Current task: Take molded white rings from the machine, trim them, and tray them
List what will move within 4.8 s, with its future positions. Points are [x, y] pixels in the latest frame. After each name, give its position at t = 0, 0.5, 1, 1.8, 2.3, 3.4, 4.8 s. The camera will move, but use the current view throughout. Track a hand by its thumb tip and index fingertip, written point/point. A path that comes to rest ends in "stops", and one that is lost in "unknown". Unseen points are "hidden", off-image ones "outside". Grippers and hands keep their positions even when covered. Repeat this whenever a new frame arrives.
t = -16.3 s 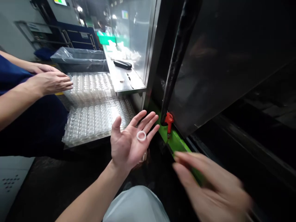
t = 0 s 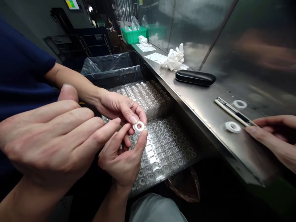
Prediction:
white molded ring: hidden hidden [171, 173] [177, 191] [171, 190] [176, 189] [174, 159]

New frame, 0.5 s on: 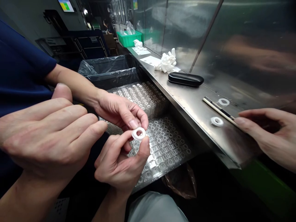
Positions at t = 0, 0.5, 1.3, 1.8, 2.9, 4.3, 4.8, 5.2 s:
white molded ring: hidden [166, 164] [171, 180] [165, 178] [168, 177] [167, 151] [157, 144] [143, 139]

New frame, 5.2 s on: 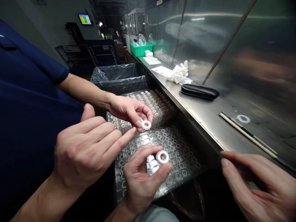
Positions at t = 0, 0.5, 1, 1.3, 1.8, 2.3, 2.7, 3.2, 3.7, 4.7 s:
white molded ring: [162, 157] [187, 152] [192, 143] [181, 133] [188, 138] [185, 152] [182, 154] [189, 157] [210, 180] outside
white molded ring: [146, 125] [146, 125] [146, 125] [217, 117] [206, 148] [198, 160] [198, 165] [201, 168] [234, 196] outside
left hand: [125, 125]/[124, 126] [195, 160]/[187, 143] [201, 151]/[192, 136] [192, 137]/[181, 128] [202, 144]/[188, 132] [197, 160]/[186, 144] [194, 161]/[184, 145] [199, 165]/[190, 149] [225, 194]/[211, 168] outside

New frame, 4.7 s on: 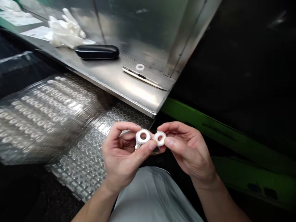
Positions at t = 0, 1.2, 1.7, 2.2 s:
white molded ring: [160, 138] [267, 207] hidden hidden
right hand: [164, 138]/[160, 130] [263, 205]/[261, 204] outside [206, 170]/[207, 176]

